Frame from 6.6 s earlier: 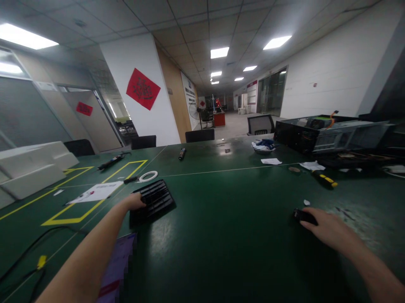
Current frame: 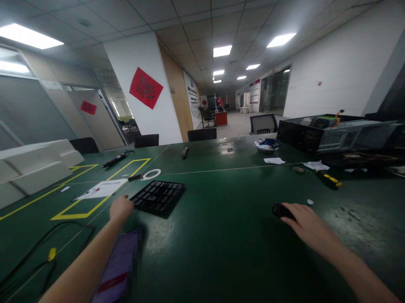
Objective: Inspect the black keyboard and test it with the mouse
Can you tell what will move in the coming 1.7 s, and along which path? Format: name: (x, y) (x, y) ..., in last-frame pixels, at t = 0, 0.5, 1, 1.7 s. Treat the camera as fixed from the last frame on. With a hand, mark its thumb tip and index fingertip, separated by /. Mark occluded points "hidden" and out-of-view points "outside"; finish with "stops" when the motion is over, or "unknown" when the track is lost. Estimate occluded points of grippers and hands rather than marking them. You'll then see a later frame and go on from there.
black keyboard-like grid tray: (184, 203) (159, 198) (159, 198) (165, 191)
black computer mouse: (283, 211) (301, 214) (300, 214) (297, 212)
right hand: (285, 218)/(282, 207) (295, 213)/(302, 203) (296, 216)/(298, 206) (296, 215)/(296, 205)

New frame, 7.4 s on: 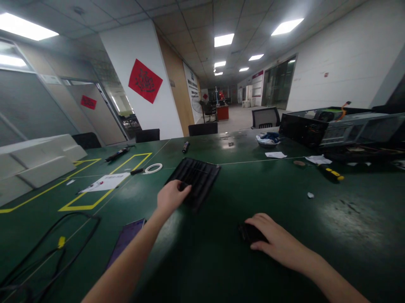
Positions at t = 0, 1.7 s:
black keyboard-like grid tray: (194, 182) (162, 189)
black computer mouse: (252, 234) (301, 208)
left hand: (189, 187)/(183, 189) (134, 192)/(133, 192)
right hand: (254, 246)/(246, 225) (297, 213)/(301, 199)

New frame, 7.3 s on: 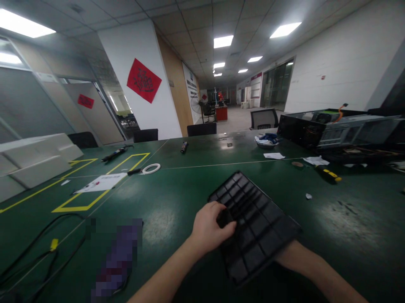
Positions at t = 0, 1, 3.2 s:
black keyboard-like grid tray: (253, 226) (157, 188) (164, 188)
left hand: (230, 221)/(224, 210) (112, 207)/(114, 196) (167, 190)/(162, 194)

